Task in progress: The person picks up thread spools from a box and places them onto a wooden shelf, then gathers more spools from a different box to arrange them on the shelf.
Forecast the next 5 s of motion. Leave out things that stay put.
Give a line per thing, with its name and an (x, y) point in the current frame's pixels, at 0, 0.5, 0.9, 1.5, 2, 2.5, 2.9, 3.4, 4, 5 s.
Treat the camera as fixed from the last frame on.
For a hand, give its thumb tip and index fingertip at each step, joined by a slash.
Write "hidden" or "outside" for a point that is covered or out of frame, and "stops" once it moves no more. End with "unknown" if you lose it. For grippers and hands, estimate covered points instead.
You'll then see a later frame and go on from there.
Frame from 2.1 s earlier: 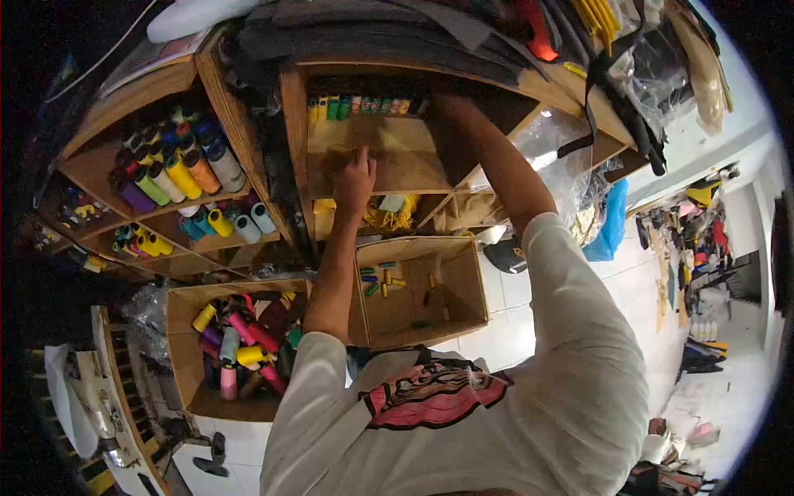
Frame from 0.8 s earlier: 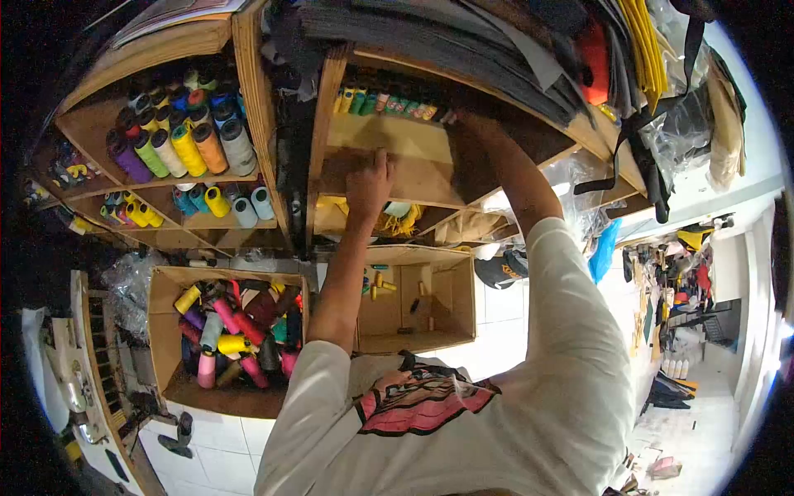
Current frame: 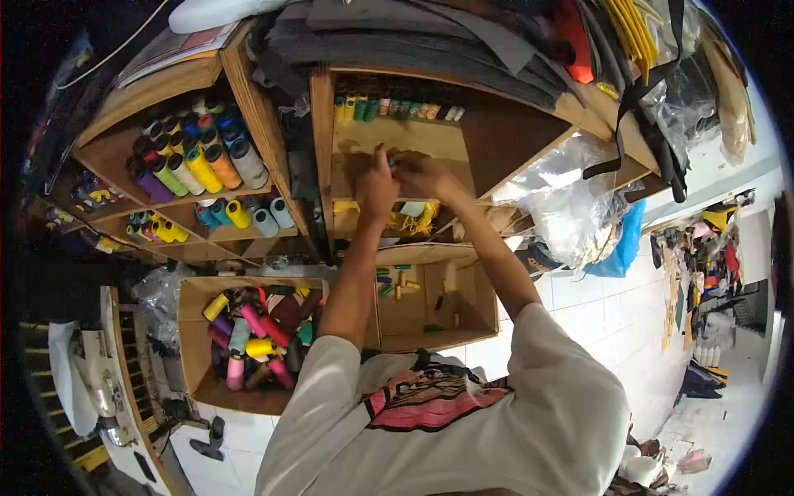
small dark blue thread spool: (393, 162) (389, 157) (385, 152) (384, 137) (385, 117) (383, 119) (382, 112) hidden hidden hidden
small yellow thread spool: (412, 285) (412, 285) (412, 285) (412, 285) (412, 285) (412, 285) (412, 285) (412, 285) (412, 285) (426, 296)
small bright green thread spool: (387, 290) (387, 290) (387, 290) (387, 290) (387, 290) (387, 290) (387, 290) (387, 290) (387, 290) (415, 293)
left hand: (393, 171)/(380, 143) (397, 164)/(392, 161) (391, 150)/(382, 144) (386, 140)/(380, 130) (385, 134)/(368, 121) (383, 136)/(366, 126) (386, 135)/(374, 125) (380, 138)/(372, 140) (419, 299)/(412, 291) (415, 285)/(402, 280)
right hand: (396, 174)/(397, 161) (461, 256)/(458, 243) (455, 280)/(449, 270) (417, 172)/(412, 160) (384, 129)/(396, 135) (375, 124)/(382, 122) (381, 120)/(388, 127) (445, 245)/(446, 239) (519, 336)/(517, 338) (486, 325)/(484, 324)

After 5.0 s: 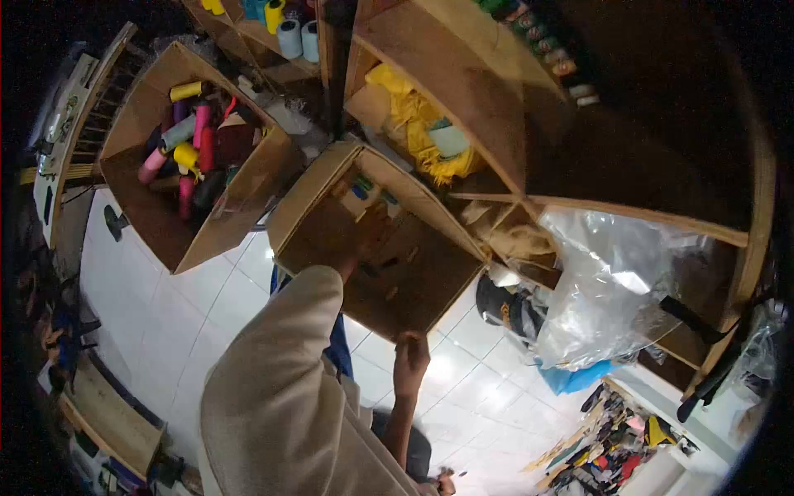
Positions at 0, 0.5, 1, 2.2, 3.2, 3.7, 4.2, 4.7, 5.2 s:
small yellow thread spool: (380, 245) (380, 258) (371, 170) (521, 23) stops
small bright green thread spool: (371, 231) (383, 247) (377, 135) (470, 8) (474, 3) (495, 20) (530, 35) stops
left hand: (382, 224)/(376, 209) (384, 251)/(377, 231) (379, 150)/(390, 144) (474, 23)/(453, 19) (476, 21)/(452, 19) (470, 31)/(466, 15) (461, 29)/(463, 18) (459, 34)/(456, 27) (465, 33)/(460, 32)
right hand: (402, 336)/(401, 334) (404, 298)/(416, 285) (373, 195)/(391, 157) (516, 28)/(524, 29) (487, 49)/(495, 53) (469, 28)/(481, 38) (513, 39)/(520, 53) (515, 43)/(512, 48) (502, 66)/(509, 69)

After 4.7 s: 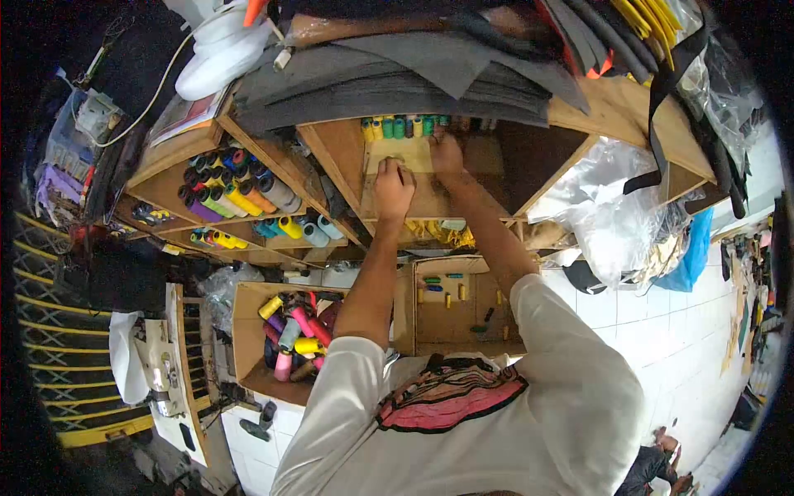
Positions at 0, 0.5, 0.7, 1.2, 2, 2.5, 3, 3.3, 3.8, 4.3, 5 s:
small dark green thread spool: (479, 329) (479, 329) (479, 329) (479, 329) (479, 329) (481, 325) (484, 320) (487, 316) (491, 333) (463, 337) (444, 129)
small teal thread spool: (489, 314) (489, 314) (489, 314) (489, 314) (489, 314) hidden hidden hidden (491, 352) (462, 360) (424, 351)
left hand: (403, 172)/(397, 168) (405, 172)/(402, 172) (404, 170)/(399, 169) (405, 170)/(398, 174) (484, 319)/(488, 313) (490, 321)/(488, 311) (490, 319)/(487, 311) (493, 324)/(489, 308) (495, 340)/(493, 321) (461, 348)/(460, 326) (422, 344)/(406, 322)
right hand: (429, 136)/(431, 138) (436, 171)/(441, 166) (469, 235)/(474, 218) (545, 319)/(556, 308) (558, 338)/(560, 329) (562, 358)/(564, 351) (568, 352)/(573, 340) (550, 339)/(552, 325) (504, 331)/(496, 312) (472, 337)/(466, 319) (444, 142)/(449, 145)

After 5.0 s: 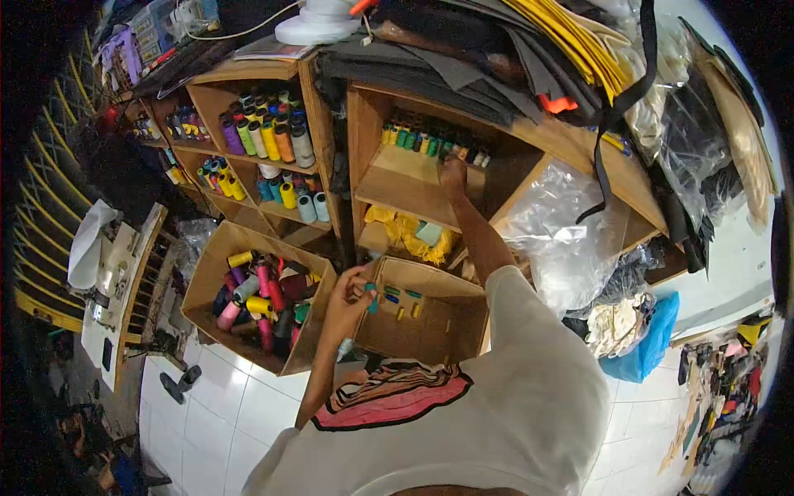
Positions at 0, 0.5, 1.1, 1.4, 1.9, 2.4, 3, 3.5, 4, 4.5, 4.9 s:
small teal thread spool: (372, 300) (362, 298) (361, 293) (355, 247) (379, 195) (453, 158) (447, 152) stops
left hand: (374, 291)/(366, 269) (364, 290)/(357, 271) (361, 290)/(352, 272) (354, 249)/(348, 233) (351, 226)/(336, 207) (317, 264)/(311, 252) (332, 263)/(332, 251) (405, 315)/(405, 312) (401, 345)/(401, 334) (422, 315)/(410, 296) (427, 317)/(427, 308)
right hand: (442, 162)/(445, 166) (437, 155)/(442, 157) (427, 172)/(428, 169) (379, 243)/(376, 227) (386, 204)/(390, 191) (457, 158)/(455, 157) (449, 167)/(453, 162) (481, 329)/(479, 327) (492, 365)/(490, 363) (501, 381)/(500, 380) (502, 386)/(502, 384)

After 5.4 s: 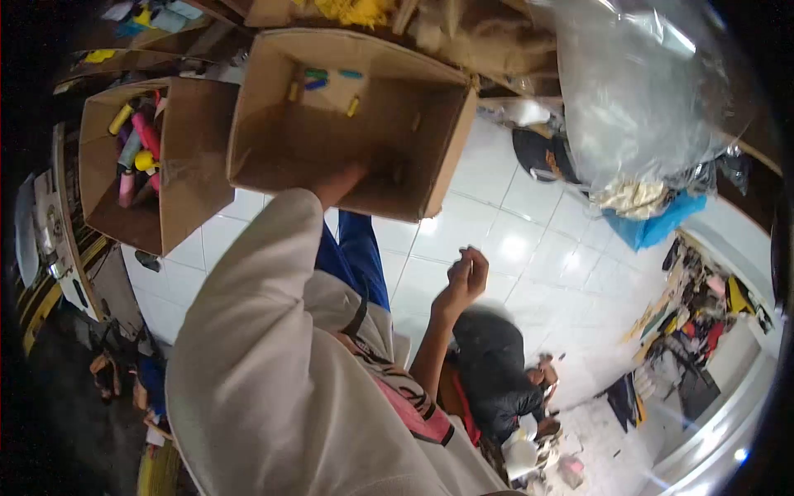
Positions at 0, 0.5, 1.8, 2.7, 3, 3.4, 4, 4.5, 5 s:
small yellow thread spool: (398, 174) hidden (156, 46) hidden hidden hidden hidden hidden hidden
left hand: (399, 164)/(401, 157) (392, 162)/(387, 157) (207, 22)/(193, 9) unknown
right hand: (468, 255)/(468, 250) (458, 247)/(456, 242) (167, 4)/(189, 9) unknown

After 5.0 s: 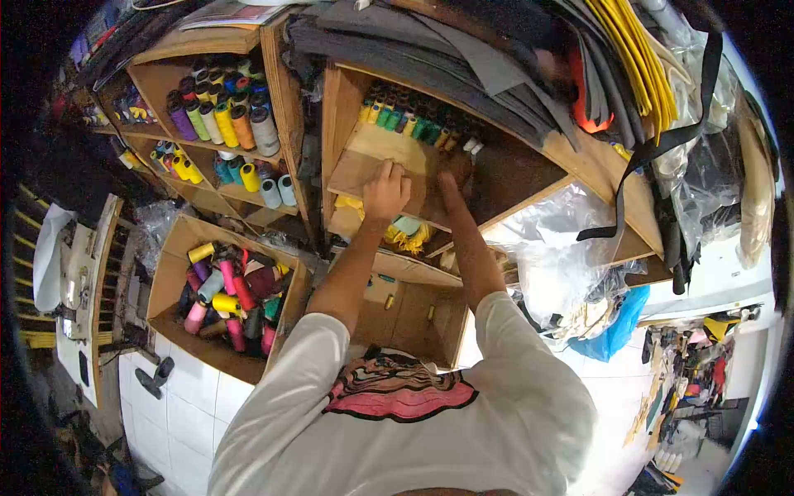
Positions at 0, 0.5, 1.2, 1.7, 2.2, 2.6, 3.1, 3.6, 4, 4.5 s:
small royal blue thread spool: (365, 283) (365, 283) (365, 283) (365, 283) (365, 283) (376, 291) (390, 301) (423, 309) (436, 330) (429, 327)
small green thread spool: (365, 275) (365, 275) (365, 275) (365, 275) (365, 275) (378, 284) (393, 294) (423, 302) (442, 309) (433, 303)
left hand: (403, 176)/(396, 173) (404, 175)/(395, 173) (407, 177)/(399, 175) (381, 301)/(382, 296) (348, 296)/(356, 278) (356, 289)/(361, 273) (389, 305)/(386, 289) (429, 317)/(417, 310) (441, 311)/(437, 319) (430, 305)/(427, 309)
right hand: (447, 146)/(456, 141) (442, 147)/(452, 148) (436, 306)/(443, 289) (483, 356)/(491, 348) (468, 368)/(471, 362) (462, 365)/(464, 359) (450, 362)/(453, 354) (446, 352)/(454, 340) (428, 340)/(456, 320) (428, 338)/(437, 325)

